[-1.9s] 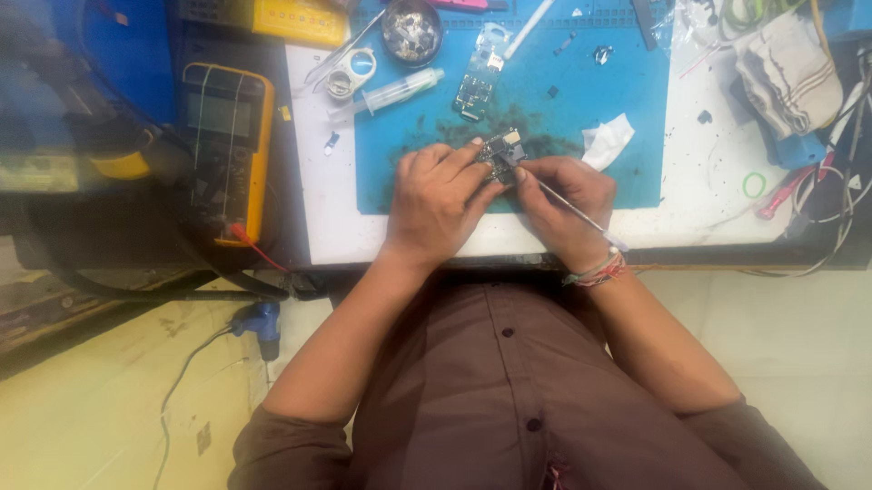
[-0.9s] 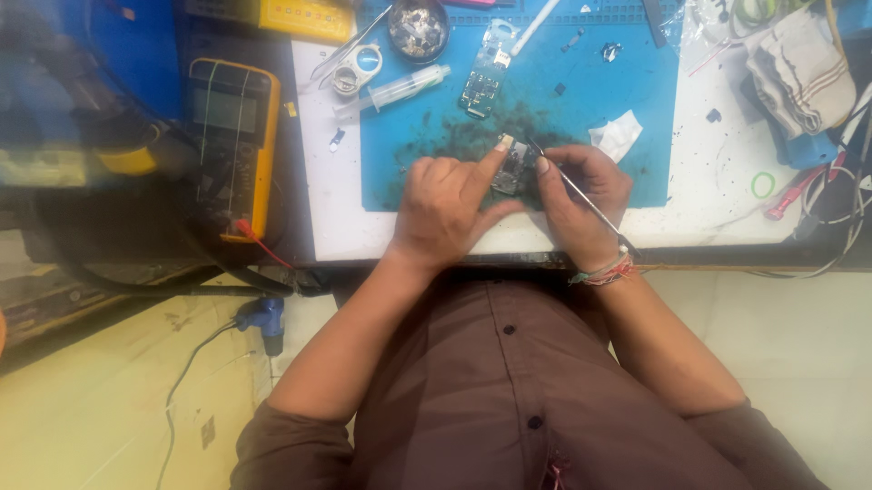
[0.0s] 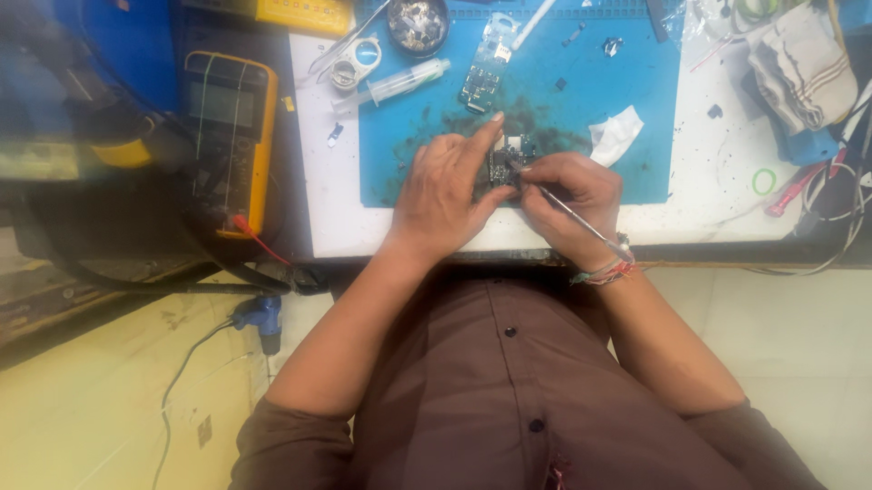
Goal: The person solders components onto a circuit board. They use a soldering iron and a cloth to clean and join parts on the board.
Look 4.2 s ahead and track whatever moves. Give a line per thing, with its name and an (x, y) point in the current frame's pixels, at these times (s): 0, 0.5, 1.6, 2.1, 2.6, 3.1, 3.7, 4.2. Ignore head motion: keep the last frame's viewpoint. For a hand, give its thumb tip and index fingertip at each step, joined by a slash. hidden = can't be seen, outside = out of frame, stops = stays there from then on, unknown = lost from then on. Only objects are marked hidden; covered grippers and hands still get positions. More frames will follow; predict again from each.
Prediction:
left hand: (514, 192)/(502, 103) (514, 192)/(502, 110) (515, 192)/(504, 113) (515, 190)/(505, 112) (514, 187)/(507, 119) stops

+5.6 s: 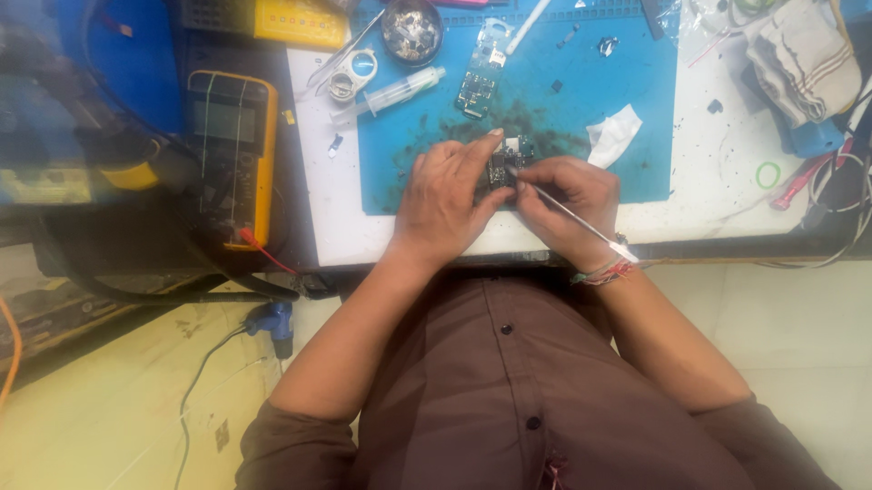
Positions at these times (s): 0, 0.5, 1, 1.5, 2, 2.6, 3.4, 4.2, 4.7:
thin metal scraper tool: (574, 215) (576, 218) (576, 217) (577, 221) (579, 220) (585, 206) (596, 186) (596, 189) (592, 194)
left hand: (508, 197)/(499, 130) (508, 198)/(499, 131) (511, 198)/(499, 133) (510, 197)/(499, 132) (510, 197)/(500, 132) (532, 209)/(483, 112) (510, 191)/(499, 149) stops
right hand: (524, 183)/(522, 173) (527, 187)/(527, 177) (531, 180)/(533, 172) (531, 182)/(531, 174) (533, 180)/(533, 172) (540, 165)/(545, 155) (532, 168)/(537, 165) stops

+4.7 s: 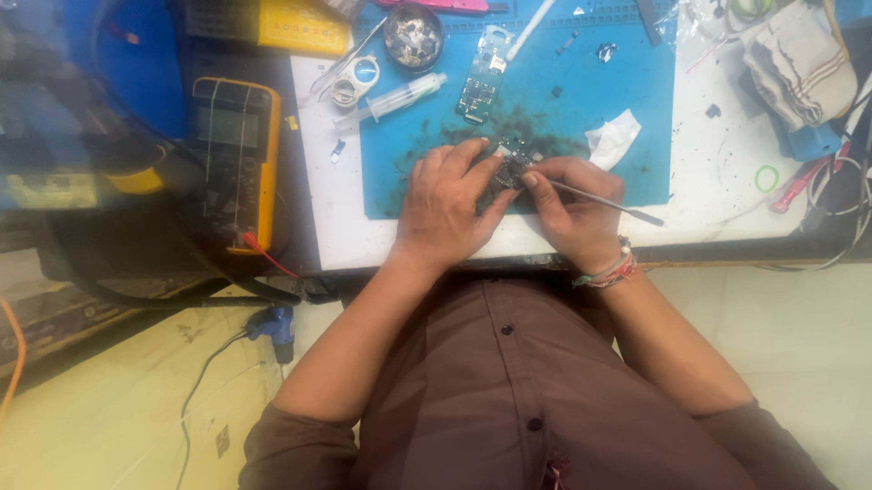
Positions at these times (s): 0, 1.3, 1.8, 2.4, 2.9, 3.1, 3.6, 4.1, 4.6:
thin metal scraper tool: (590, 196) (672, 42) stops
crumpled white tissue: (612, 139) (508, 148) (505, 155) (506, 149) (511, 165) (513, 155) (507, 159) (510, 161) (504, 168)
left hand: (511, 194)/(498, 153) (508, 199)/(499, 154) (502, 207)/(496, 154) (501, 208)/(499, 156) (504, 206)/(500, 152) stops
right hand: (529, 173)/(534, 171) (528, 183)/(516, 168) (525, 179)/(514, 168) (522, 171)/(518, 168) (521, 165)/(519, 164) (522, 175)/(518, 170) (519, 177)/(522, 174) (521, 161)/(522, 160) (519, 167)/(518, 162)

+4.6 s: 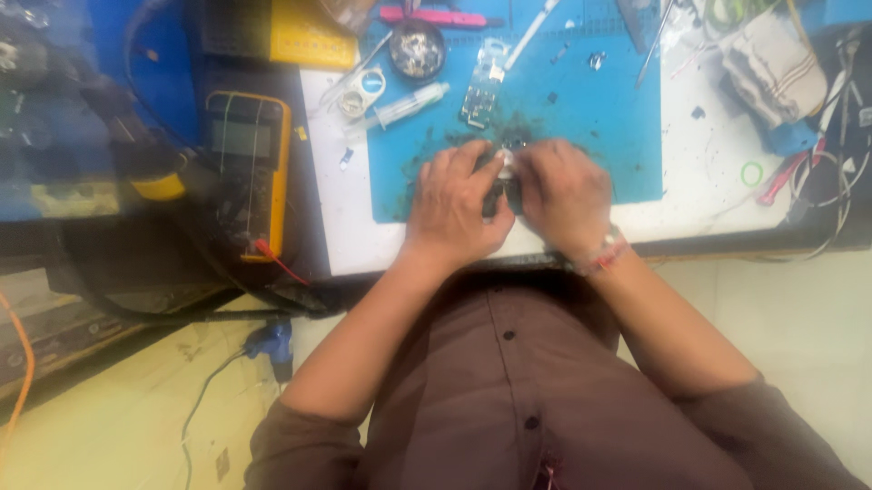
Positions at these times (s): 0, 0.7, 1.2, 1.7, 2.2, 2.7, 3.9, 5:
crumpled white tissue: (505, 163) (514, 166) (510, 152) (515, 157) (503, 186) (505, 193) (505, 188) (520, 198)
left hand: (507, 196)/(507, 146) (508, 192)/(512, 146) (503, 188)/(507, 140) (501, 183)/(510, 140) (500, 201)/(506, 160) (499, 204)/(507, 168) (491, 200)/(504, 165) (493, 199)/(501, 159)
right hand: (519, 163)/(518, 158) (518, 173)/(521, 169) (517, 159)/(521, 154) (514, 166)/(518, 159) (507, 184)/(514, 184) (514, 190)/(518, 186) (512, 187)/(519, 189) (528, 193)/(536, 191)

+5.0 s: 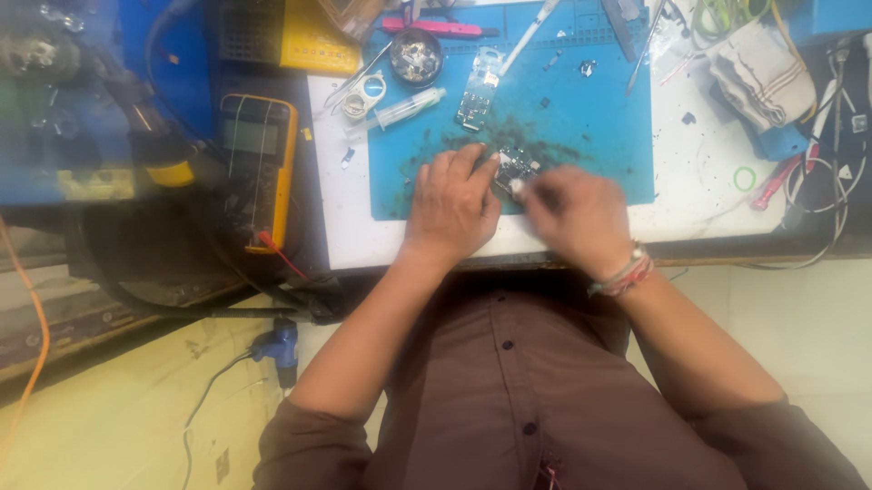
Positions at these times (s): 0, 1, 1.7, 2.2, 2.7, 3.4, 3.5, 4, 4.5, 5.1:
small dark circuit board: (515, 169) (556, 135) (556, 135) (556, 135) (556, 135) (578, 46) (599, 30) (616, 57) (611, 89) (511, 123)
crumpled white tissue: (519, 188) (570, 81) (570, 81) (570, 81) (570, 81) (588, 70) (586, 73) (578, 87) stops
left hand: (492, 190)/(501, 150) (406, 331)/(396, 318) (376, 378)/(363, 359) (452, 317)/(449, 312) (454, 305)/(453, 304) (521, 136)/(518, 104) (529, 140)/(523, 103) (534, 137)/(524, 105) (530, 133)/(519, 106) (488, 121)/(489, 90)
right hand: (528, 185)/(535, 184) (665, 363)/(658, 376) (706, 323)/(683, 340) (644, 309)/(681, 334) (661, 329)/(681, 362) (586, 79)/(588, 75) (584, 82)/(587, 79) (617, 74)/(646, 38) (610, 102)/(629, 71) (523, 137)/(526, 132)

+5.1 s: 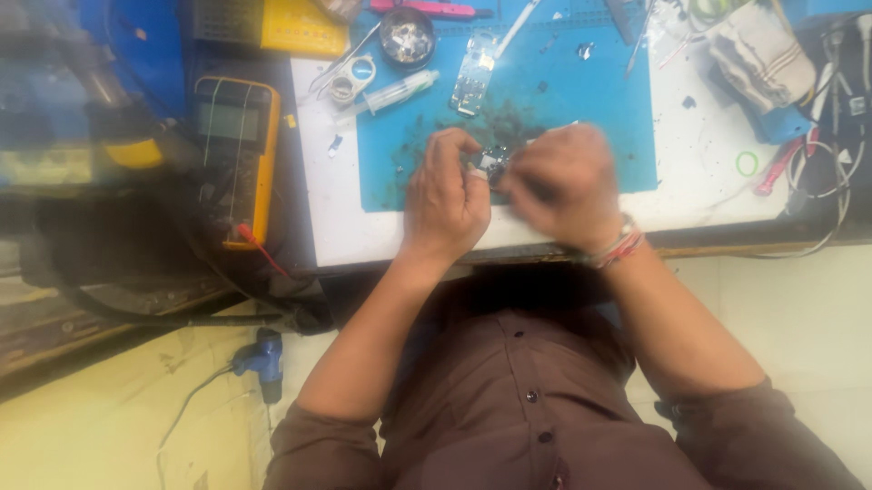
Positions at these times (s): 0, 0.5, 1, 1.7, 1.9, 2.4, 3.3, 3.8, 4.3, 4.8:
small dark circuit board: (497, 165) (504, 168) (505, 169) (504, 164) (512, 170) (515, 173) (510, 166) (515, 163) stops
crumpled white tissue: (562, 140) (562, 140) (562, 140) (562, 140) (565, 142) (584, 145) (514, 161) (522, 157) (518, 169) (525, 164)
left hand: (474, 163)/(474, 134) (477, 165)/(473, 137) (478, 163)/(475, 133) (486, 178)/(486, 134) (505, 201)/(501, 131) (505, 196)/(510, 135) (514, 186)/(512, 125) (514, 190)/(511, 139) (518, 189)/(513, 159) (518, 195)/(510, 166)
right hand: (510, 177)/(513, 173) (544, 87)/(547, 69) (498, 58)/(507, 46) (531, 85)/(541, 72) (550, 148)/(556, 133) (567, 162)/(574, 142) (522, 172)/(520, 169) (531, 166)/(529, 160) (533, 182)/(531, 174) (530, 186)/(526, 174)

